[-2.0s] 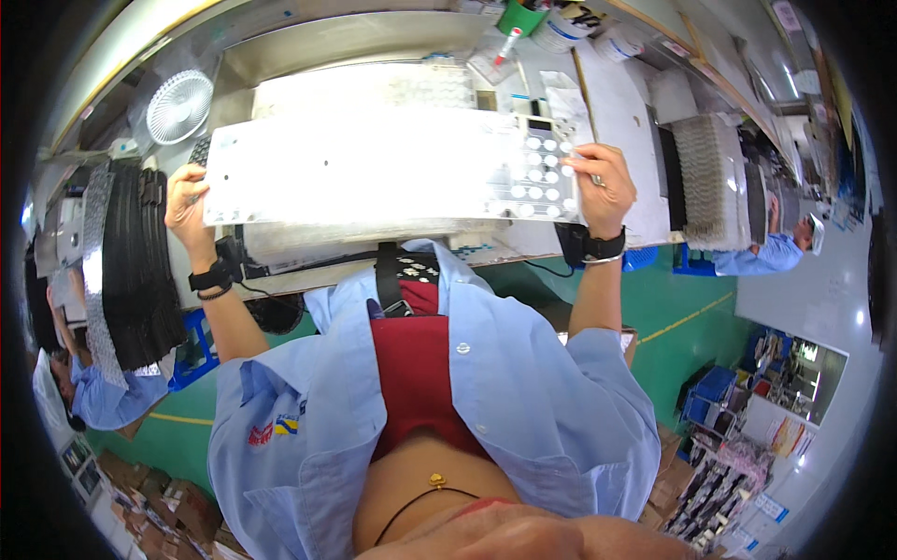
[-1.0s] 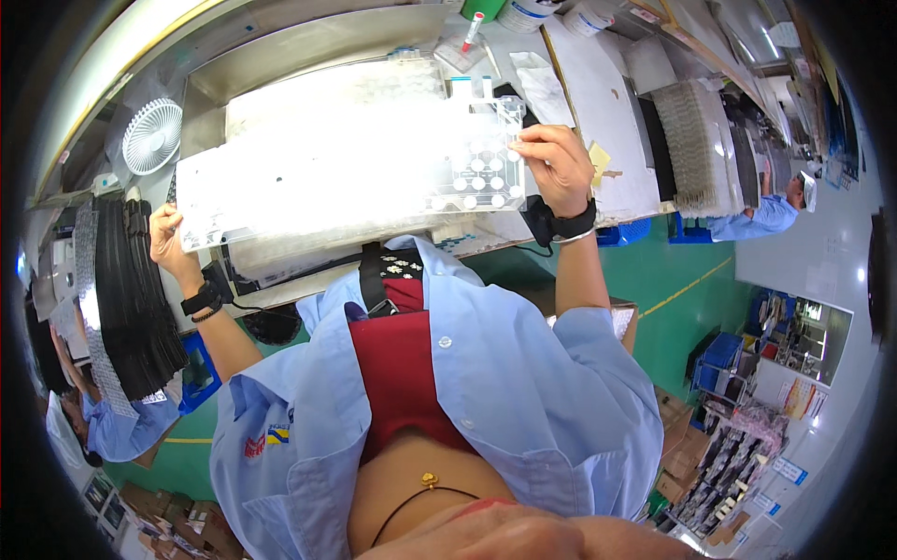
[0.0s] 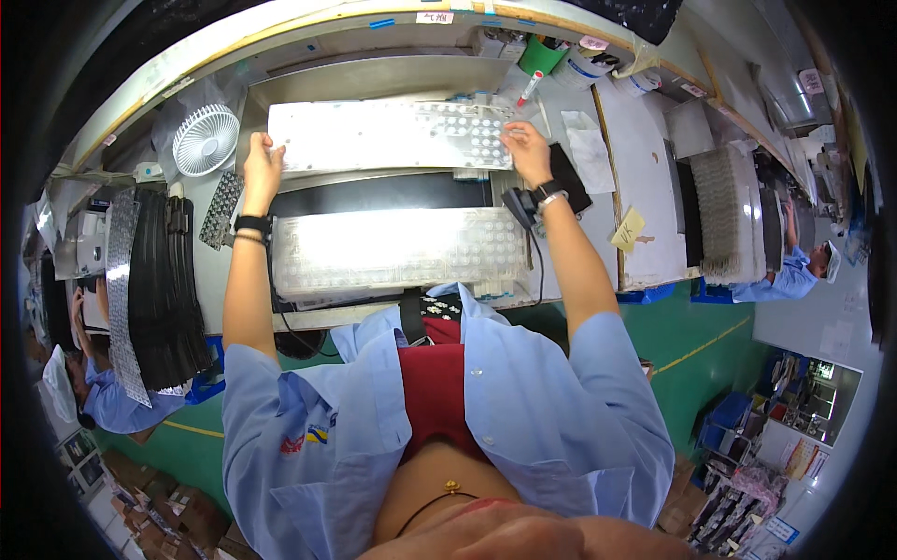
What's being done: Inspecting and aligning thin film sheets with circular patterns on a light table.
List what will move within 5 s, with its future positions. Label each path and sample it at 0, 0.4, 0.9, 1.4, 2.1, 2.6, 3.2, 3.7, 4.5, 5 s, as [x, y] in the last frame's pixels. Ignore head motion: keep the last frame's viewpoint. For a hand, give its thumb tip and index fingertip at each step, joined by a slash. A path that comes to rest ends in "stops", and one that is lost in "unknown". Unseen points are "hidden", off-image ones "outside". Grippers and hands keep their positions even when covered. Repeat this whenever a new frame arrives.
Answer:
clear dotted keyboard film sheet: [399, 248] [399, 248] [399, 248] [397, 244] [396, 243] [376, 222] [403, 193] [430, 182] [440, 216] [419, 212]
left hand: [280, 148]/[268, 141] [289, 155]/[285, 148] [282, 152]/[275, 154] [290, 250]/[268, 237] [270, 240]/[264, 241] [213, 232]/[214, 232] [234, 222]/[239, 213] [289, 228]/[273, 204] [293, 233]/[282, 241] [265, 233]/[258, 235]
right hand: [502, 138]/[506, 129] [483, 134]/[492, 126] [477, 128]/[491, 119] [522, 236]/[526, 224] [524, 239]/[522, 219] [552, 202]/[544, 177] [588, 177]/[583, 157] [601, 180]/[599, 170] [608, 201]/[609, 198] [601, 200]/[601, 198]

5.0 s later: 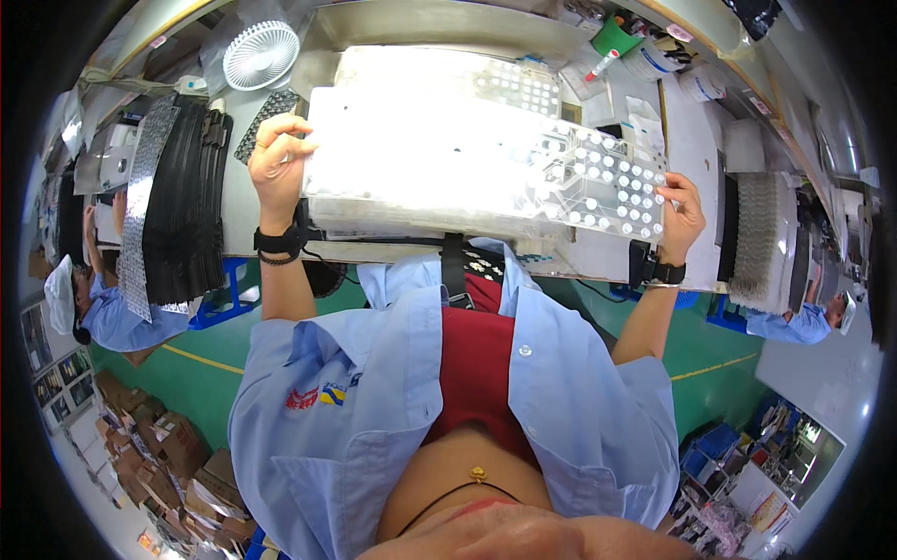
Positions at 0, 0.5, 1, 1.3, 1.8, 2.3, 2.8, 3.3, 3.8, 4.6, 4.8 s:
clear dotted keyboard film sheet: [484, 158] [412, 149] [404, 152] [405, 148] [451, 159] [478, 162] [468, 158] [457, 85] [454, 86] [459, 84] [450, 86]
left hand: [317, 145]/[310, 144] [298, 160]/[291, 164] [288, 177]/[283, 180] [283, 182]/[277, 186] [273, 144]/[266, 149] [281, 127]/[275, 129] [312, 118]/[313, 114] [352, 70]/[340, 70] [351, 75]/[341, 75] [364, 72]/[341, 58] [365, 84]/[337, 65]
right hand: [661, 193]/[663, 191] [669, 204]/[670, 200] [531, 131]/[521, 107] [569, 126]/[559, 116] [629, 189]/[625, 182] [627, 206]/[629, 203] [607, 178]/[609, 174] [557, 106]/[556, 114] [552, 112]/[554, 121] [554, 103]/[560, 100] [546, 104]/[554, 96]

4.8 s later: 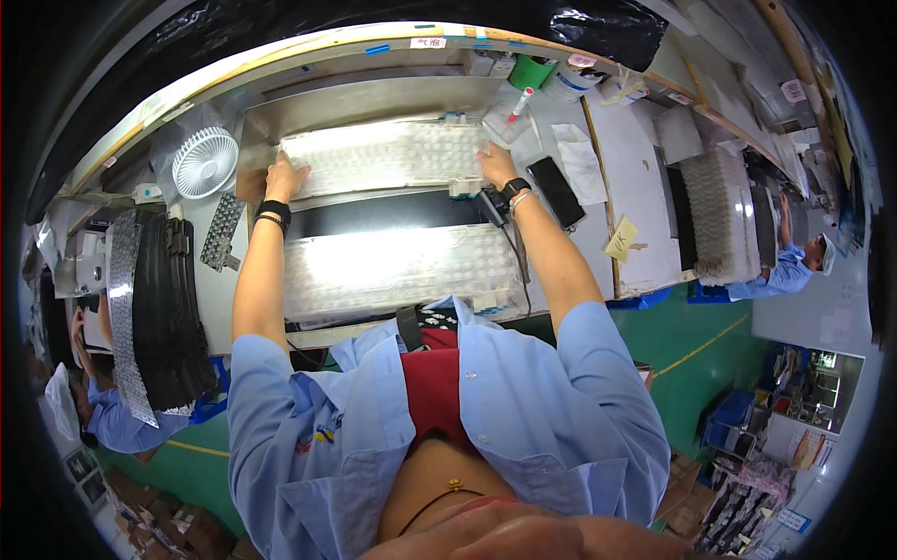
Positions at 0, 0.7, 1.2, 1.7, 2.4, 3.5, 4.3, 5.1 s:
clear dotted keyboard film sheet: [399, 270] [399, 270] [399, 270] [399, 270] [394, 264] [378, 238] [419, 218] [420, 232]
left hand: [306, 169]/[277, 153] [307, 169]/[285, 166] [297, 159]/[281, 155] [297, 165]/[280, 143] [313, 266]/[282, 246] [220, 260]/[217, 246] [269, 235]/[259, 208] [263, 244]/[264, 222]
right hand: [478, 152]/[484, 142] [485, 158]/[490, 162] [488, 158]/[490, 165] [486, 157]/[496, 141] [486, 267]/[503, 231] [542, 203]/[533, 183] [589, 206]/[588, 180] [582, 210]/[580, 182]

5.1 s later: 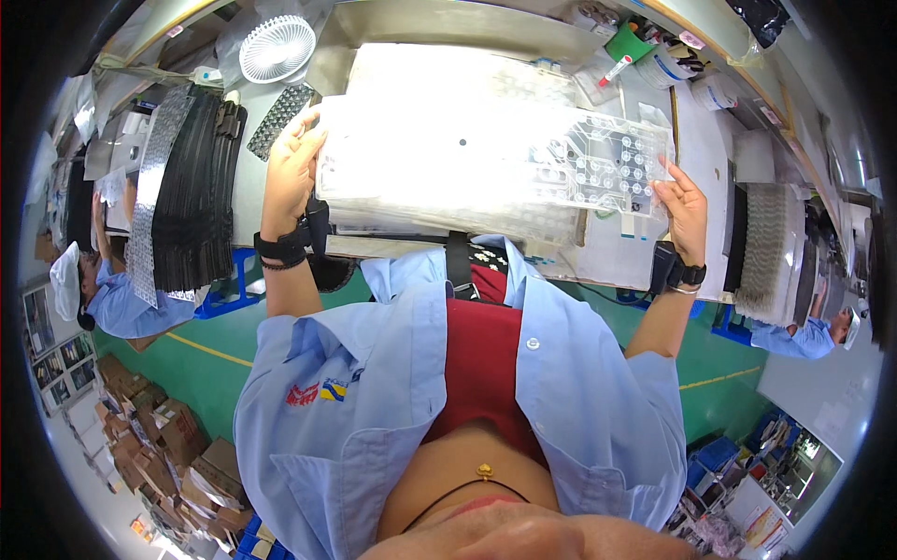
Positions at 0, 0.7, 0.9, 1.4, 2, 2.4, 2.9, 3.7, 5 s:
clear dotted keyboard film sheet: [493, 157] [514, 165] [511, 166] [498, 148] [486, 151] [491, 166] [473, 88] [468, 84] [467, 73]
clear dotted keyboard film sheet: [455, 218] [455, 218] [455, 218] [455, 218] [455, 218] [455, 218] [455, 218] [455, 218] [473, 155]
left hand: [322, 131]/[328, 110] [354, 160]/[351, 157] [356, 158]/[352, 160] [338, 157]/[336, 155] [306, 149]/[300, 148] [320, 156]/[327, 148] [352, 87]/[340, 80] [355, 73]/[346, 67] [309, 132]/[320, 128]
right hand: [658, 185]/[661, 158] [678, 200]/[683, 197] [676, 197]/[679, 194] [673, 189]/[676, 188] [658, 188]/[661, 185] [630, 190]/[631, 185] [593, 126]/[599, 120] [576, 102]/[579, 94] [642, 182]/[640, 161]

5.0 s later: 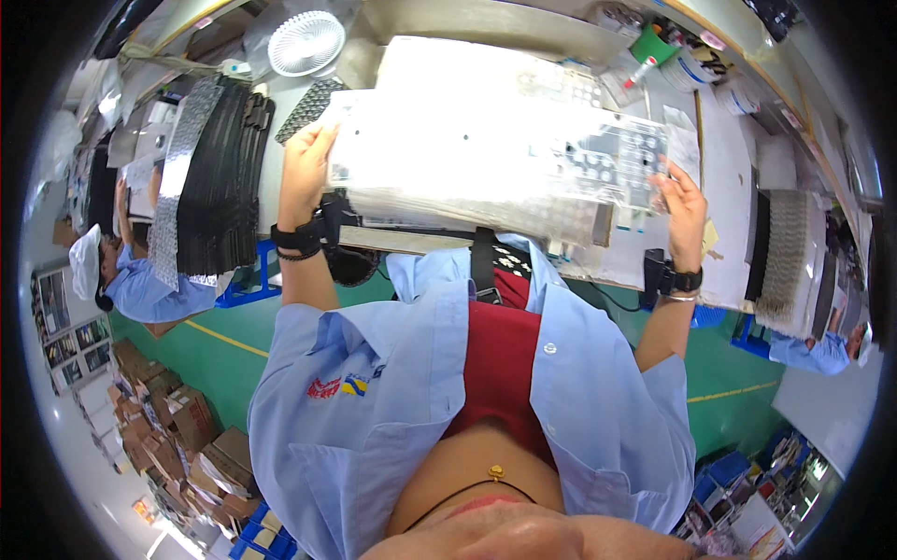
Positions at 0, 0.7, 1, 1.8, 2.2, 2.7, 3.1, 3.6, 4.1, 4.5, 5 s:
clear dotted keyboard film sheet: [498, 150] [518, 142] [529, 161] [511, 156] [515, 151] [497, 84] [491, 82] [493, 87] [495, 76] stops
clear dotted keyboard film sheet: [472, 214] [472, 214] [472, 214] [472, 214] [472, 214] [472, 214] [472, 214] [472, 214] [480, 184] [483, 174] [510, 147]
left hand: [337, 125]/[348, 122] [381, 132]/[373, 119] [383, 137]/[374, 142] [343, 129]/[340, 126] [334, 128]/[330, 126] [371, 57]/[367, 60] [388, 60]/[379, 63] [392, 72]/[374, 52] [375, 168]/[358, 148] [351, 145]/[350, 147] [337, 126]/[351, 124]
right hand: [665, 181]/[662, 161] [696, 193]/[700, 184] [692, 199]/[693, 196] [683, 197]/[682, 191] [667, 188]/[670, 184] [612, 120]/[608, 126] [594, 111]/[594, 119] [597, 111]/[604, 117] [585, 221]/[598, 208] [604, 208]/[607, 193] [674, 181]/[671, 159]

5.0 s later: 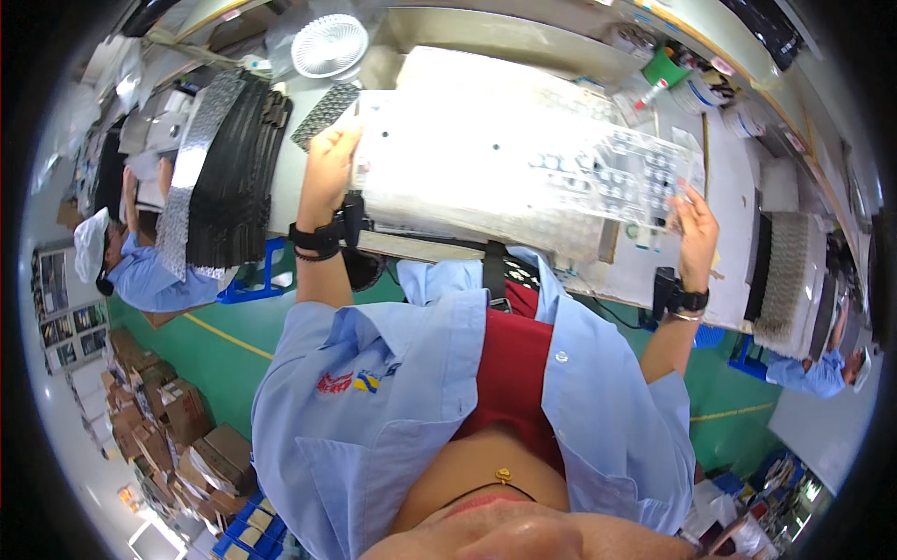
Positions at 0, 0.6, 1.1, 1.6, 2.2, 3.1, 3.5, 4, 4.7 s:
clear dotted keyboard film sheet: [530, 161] [543, 187] [535, 185] [530, 177] [536, 169] [513, 97] [507, 98] [514, 97] [514, 97]
clear dotted keyboard film sheet: [484, 221] [484, 221] [484, 221] [484, 221] [484, 221] [484, 221] [484, 221] [484, 221] [498, 197]
left hand: [360, 127]/[374, 127] [396, 151]/[392, 149] [393, 152]/[383, 151] [353, 135]/[346, 133] [350, 134]/[346, 129] [419, 78]/[406, 70] [405, 77]/[400, 74] [370, 133]/[361, 121] [368, 159]/[371, 163]
right hand: [680, 203]/[679, 181] [700, 222]/[708, 216] [701, 232]/[705, 232] [692, 226]/[699, 229] [675, 222]/[681, 223] [610, 126]/[616, 124] [605, 122]/[613, 116] [623, 200]/[626, 190] [596, 231]/[595, 222]

